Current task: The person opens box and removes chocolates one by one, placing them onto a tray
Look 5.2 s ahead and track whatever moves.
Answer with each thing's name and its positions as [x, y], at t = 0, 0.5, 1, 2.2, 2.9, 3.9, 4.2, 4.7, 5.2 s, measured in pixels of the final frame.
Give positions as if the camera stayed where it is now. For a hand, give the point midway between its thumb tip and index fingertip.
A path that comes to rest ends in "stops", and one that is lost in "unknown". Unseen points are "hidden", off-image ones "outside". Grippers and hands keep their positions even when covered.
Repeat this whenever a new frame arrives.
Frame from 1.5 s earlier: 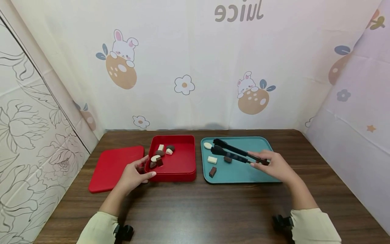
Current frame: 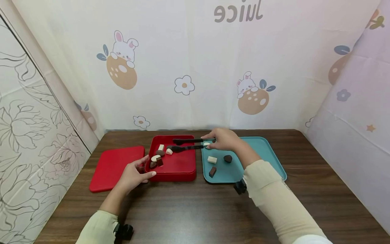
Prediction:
black tongs: [193, 144] [186, 146] [185, 148] [187, 149] [194, 149] [222, 154] [231, 159] [243, 164] [253, 172]
white chocolate piece: [169, 152] hidden hidden [167, 152] [171, 148] [195, 149] [203, 153] [216, 157] [226, 166]
right hand: [210, 144] [202, 146] [202, 148] [206, 149] [216, 149] [244, 159] [252, 164] [265, 169] [277, 177]

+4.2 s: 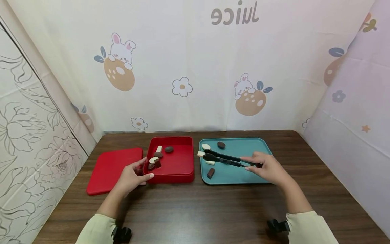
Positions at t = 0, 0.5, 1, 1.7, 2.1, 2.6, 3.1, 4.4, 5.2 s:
black tongs: [229, 160] [241, 165] [251, 172] [256, 176] [256, 175] [249, 167] [230, 163] [191, 146] [182, 144]
white chocolate piece: [201, 154] [213, 158] [224, 167] [228, 172] stops
right hand: [250, 164] [263, 170] [274, 177] [278, 180] [278, 179] [272, 174] [251, 167] [208, 145] [199, 141]

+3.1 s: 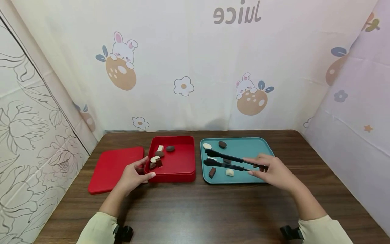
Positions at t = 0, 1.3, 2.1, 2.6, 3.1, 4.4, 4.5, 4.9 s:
black tongs: [232, 163] [192, 145] [184, 143] [184, 144] [183, 145] [192, 141] [193, 140] [201, 140]
dark oval chocolate: [171, 148] [171, 148] [171, 148] [171, 148] [171, 147] [174, 142] [176, 142] [181, 140]
right hand: [253, 167] [210, 145] [201, 141] [200, 143] [200, 144] [211, 140] [212, 140] [222, 142]

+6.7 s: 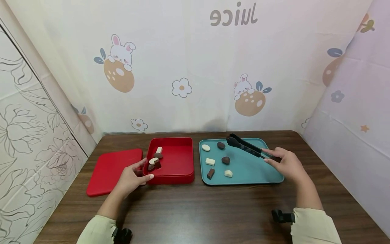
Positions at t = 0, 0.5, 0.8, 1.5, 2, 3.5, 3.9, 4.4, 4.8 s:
black tongs: [249, 148] [251, 148] [252, 149] [251, 152] [252, 151] [225, 145] [213, 148] [195, 153] [184, 156]
dark oval chocolate: [230, 140] [232, 139] [235, 141] [235, 145] stops
right hand: [270, 156] [272, 157] [272, 158] [270, 160] [270, 159] [245, 152] [232, 153] [214, 154] [202, 156]

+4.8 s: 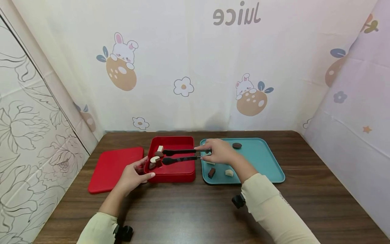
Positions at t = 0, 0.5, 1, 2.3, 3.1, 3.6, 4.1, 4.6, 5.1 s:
black tongs: [185, 155] [179, 158] [177, 159] [185, 159] [203, 156] [219, 156] [235, 155] [248, 155] [259, 159]
brown rectangular chocolate: [158, 163] [158, 163] [158, 163] [162, 162] [177, 155] [192, 151] [207, 147] [222, 146] [233, 149]
right hand: [203, 155] [196, 156] [194, 159] [205, 159] [223, 161] [239, 162] [255, 162] [270, 164] [282, 167]

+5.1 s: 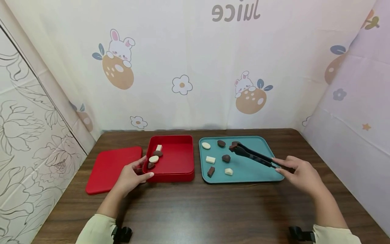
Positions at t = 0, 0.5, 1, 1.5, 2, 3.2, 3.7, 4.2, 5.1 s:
black tongs: [258, 157] [265, 163] [266, 163] [264, 163] [263, 160] [238, 158] [225, 162] [215, 160] [195, 154]
brown rectangular chocolate: [233, 148] [241, 155] [243, 157] [242, 157] [242, 155] [242, 155] [242, 155] [242, 155] hidden
right hand: [282, 166] [288, 171] [290, 170] [286, 170] [285, 169] [258, 166] [246, 169] [236, 166] [216, 155]

